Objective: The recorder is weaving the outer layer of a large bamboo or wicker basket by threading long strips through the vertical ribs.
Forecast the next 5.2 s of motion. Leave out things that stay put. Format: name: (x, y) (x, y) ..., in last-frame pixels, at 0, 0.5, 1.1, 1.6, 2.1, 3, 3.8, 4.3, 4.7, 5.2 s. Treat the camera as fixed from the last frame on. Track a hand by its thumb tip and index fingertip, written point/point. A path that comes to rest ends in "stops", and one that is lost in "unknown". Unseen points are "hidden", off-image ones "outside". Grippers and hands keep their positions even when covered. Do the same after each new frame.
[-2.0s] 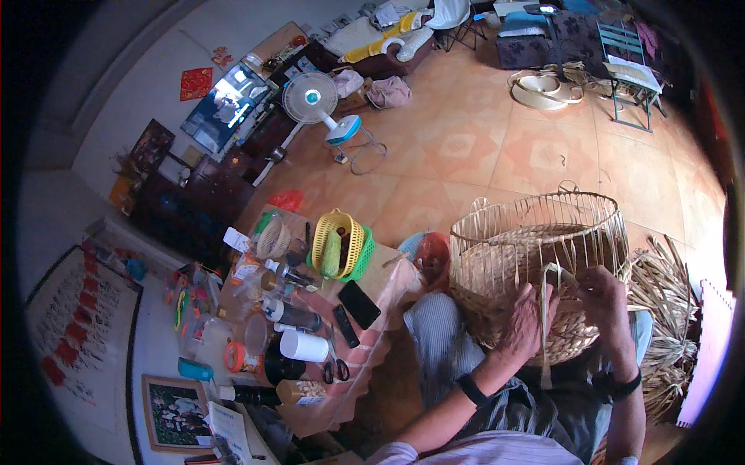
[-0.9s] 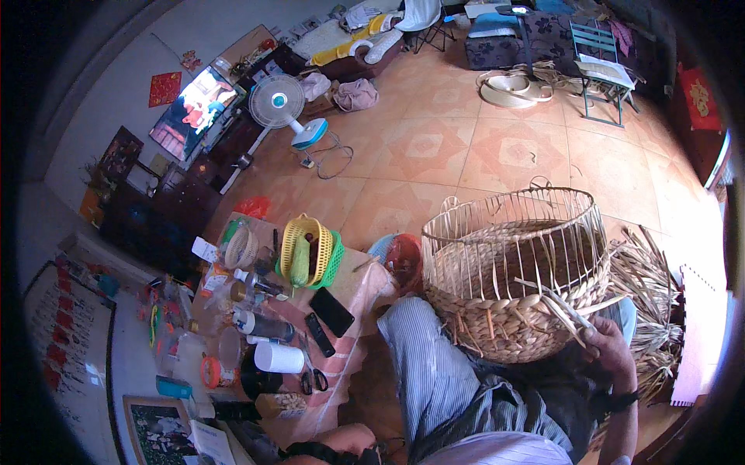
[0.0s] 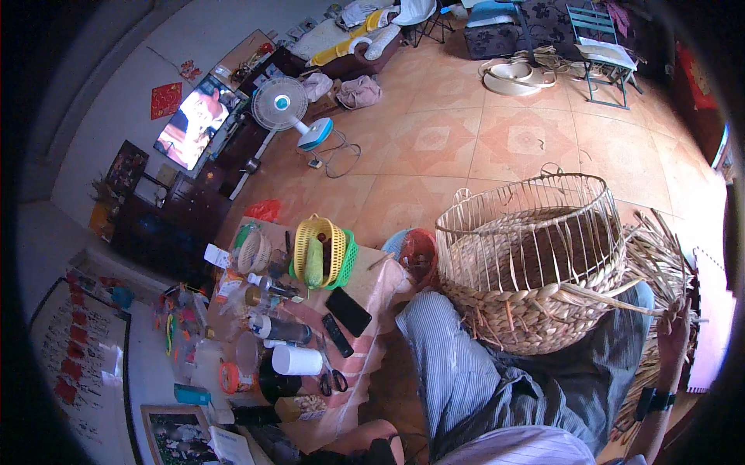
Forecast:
pale weaving strip: (611, 302) (610, 312) (595, 301) (595, 301) (595, 301) (595, 301) (595, 301) (595, 301) (559, 301) (560, 342)
left hand: (409, 445)/(417, 440) (416, 446)/(425, 439) (410, 447)/(421, 439) (500, 328)/(501, 310) (530, 283)/(524, 281) (504, 264)/(500, 274) (546, 265)/(538, 268) (540, 285)/(535, 288) (505, 278)/(515, 265) (517, 283)/(525, 272)
right hand: (684, 304)/(677, 301) (675, 331)/(668, 329) (649, 358)/(637, 362) (625, 260)/(622, 267) (600, 253)/(605, 255) (583, 247)/(595, 258) (586, 256)/(590, 245) (584, 268)/(589, 262) (577, 304)/(586, 288) (553, 349)/(549, 340)

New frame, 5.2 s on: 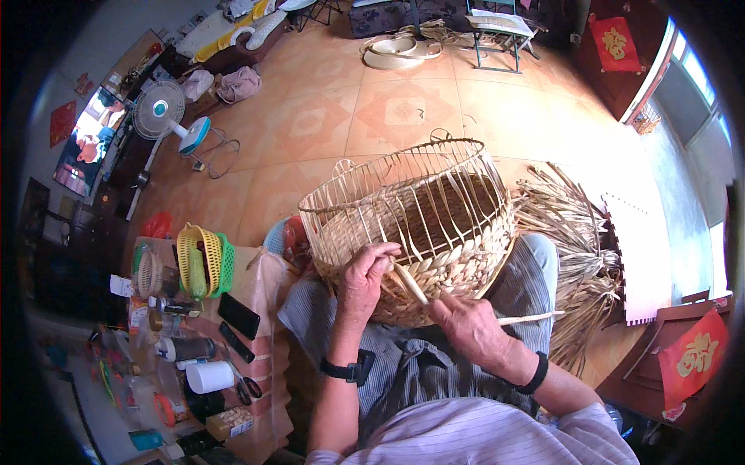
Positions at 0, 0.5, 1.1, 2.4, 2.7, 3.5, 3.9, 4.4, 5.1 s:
pale weaving strip: (448, 312) (483, 279) (519, 281) (519, 281) (519, 281) (519, 281) (519, 281) (441, 275) (474, 301)
tan weaving strip: (407, 282) (414, 281) (437, 307) (396, 254) (415, 245) (435, 247) (418, 235) (363, 243) (484, 262)
left hand: (386, 259)/(393, 246) (381, 268)/(387, 254) (384, 277)/(398, 257) (436, 273)/(412, 243) (426, 277)/(414, 252) (421, 258)/(412, 257) (392, 244)/(411, 251) (406, 265)/(408, 251) (395, 274)/(408, 253)
right hand: (445, 318)/(437, 310) (451, 303)/(458, 291) (488, 356)/(497, 343) (404, 231)/(407, 228) (409, 234)/(403, 216) (465, 264)/(473, 255) (456, 248)/(457, 248) (455, 291)/(455, 301) (580, 249)/(568, 242)

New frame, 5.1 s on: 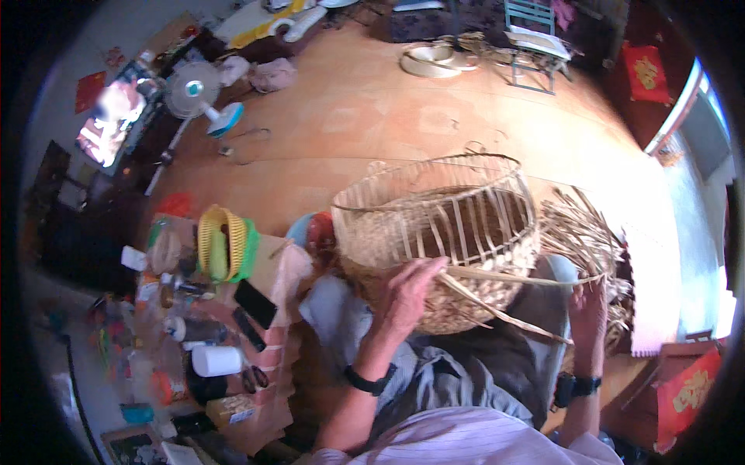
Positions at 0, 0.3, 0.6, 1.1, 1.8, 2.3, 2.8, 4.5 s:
pale weaving strip: (501, 314) (478, 300) (522, 296) (503, 213) (482, 211) (455, 248) (503, 266) (520, 273)
tan weaving strip: (512, 278) (509, 276) (516, 276) (483, 297) (483, 297) (483, 297) (483, 297) hidden
left hand: (427, 279)/(443, 259) (443, 269)/(455, 255) (454, 278)/(458, 257) (465, 282)/(447, 242) (465, 274)/(454, 257) (456, 260)/(449, 260) (466, 260)/(453, 262) (462, 278)/(468, 260)
right hand: (601, 276)/(591, 269) (506, 337)/(509, 325) (573, 315)/(560, 308) (471, 211)/(469, 212) (468, 243)/(461, 226) (509, 298)/(512, 294) (562, 250)/(556, 264) (634, 311)/(635, 299)

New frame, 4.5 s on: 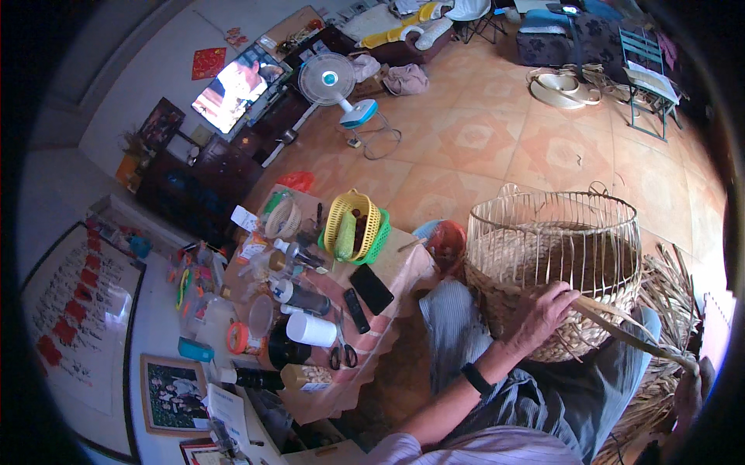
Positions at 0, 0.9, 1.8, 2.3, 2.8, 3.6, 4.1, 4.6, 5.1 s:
pale weaving strip: (615, 312) (597, 304) (584, 313) (634, 323) (603, 316) (603, 304) hidden hidden hidden
long brownish weaving strip: (646, 345) (655, 235) (620, 249) (603, 250) (621, 251) (604, 235) (600, 226) (530, 320) (519, 309)
left hand: (566, 309)/(574, 293) (566, 291)/(562, 281) (563, 294)/(563, 283) (560, 296)/(562, 283) (567, 293)/(573, 285) (562, 291)/(574, 276) (561, 293)/(577, 277) (557, 299)/(562, 293) (490, 319)/(491, 311)
right hand: (692, 372)/(695, 360) (639, 308)/(640, 301) (593, 323)/(605, 310) (581, 316)/(584, 306) (585, 307)/(588, 295) (582, 309)/(583, 290) (590, 310)/(588, 298) (580, 310)/(591, 298) (624, 305)/(627, 283)

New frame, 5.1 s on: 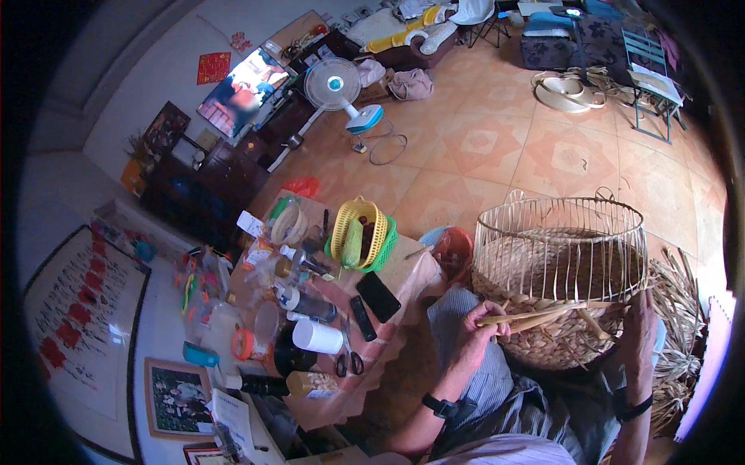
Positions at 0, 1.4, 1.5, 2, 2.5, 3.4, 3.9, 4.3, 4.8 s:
long brownish weaving strip: (530, 315) (599, 311) (598, 313) (607, 311) (611, 311) (616, 309) (616, 306) (620, 309) (603, 305)
left hand: (501, 325)/(502, 317) (581, 297)/(582, 286) (584, 298)/(584, 287) (587, 309)/(585, 295) (592, 314)/(585, 298) (588, 311)/(583, 300) (581, 309)/(580, 304) (589, 297)/(585, 294) (548, 282)/(562, 277)
right hand: (633, 313)/(637, 290) (611, 327)/(615, 321) (612, 331)/(614, 327) (628, 332)/(632, 321) (636, 326)/(640, 321) (649, 319)/(653, 316) (668, 306)/(673, 309) (660, 322)/(662, 320) (587, 354)/(597, 343)

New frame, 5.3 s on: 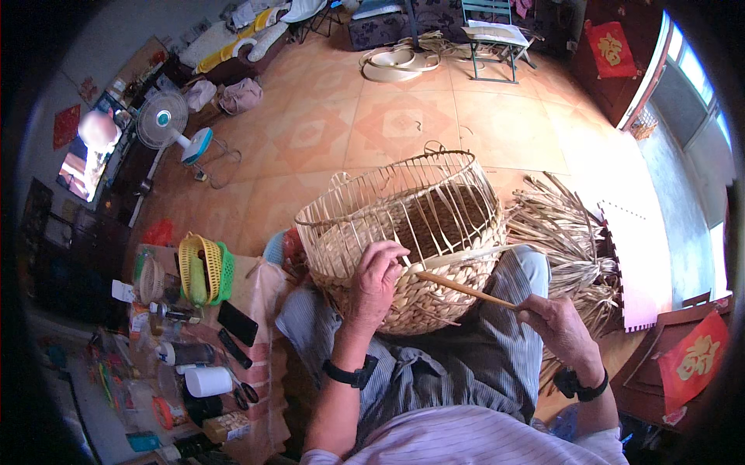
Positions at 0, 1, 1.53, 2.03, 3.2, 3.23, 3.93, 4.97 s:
large woven wicker basket: (400, 241) (394, 249) (397, 248) (392, 246) (398, 239) (397, 242) (404, 244) (396, 256)
long brownish weaving strip: (460, 256) hidden hidden hidden (455, 281) (455, 281) (419, 300) (467, 310)
left hand: (399, 262)/(404, 250) (442, 276)/(431, 243) (457, 277)/(432, 244) (452, 281)/(437, 249) (424, 257)/(413, 257) (420, 262)/(409, 264) (369, 286)/(364, 270) (392, 289)/(393, 274)
right hand: (521, 318)/(524, 316) (488, 211)/(482, 209) (429, 224)/(431, 219) (452, 227)/(447, 206) (465, 231)/(474, 235) (464, 235)/(472, 241) (510, 264)/(489, 272) (558, 315)/(564, 322)

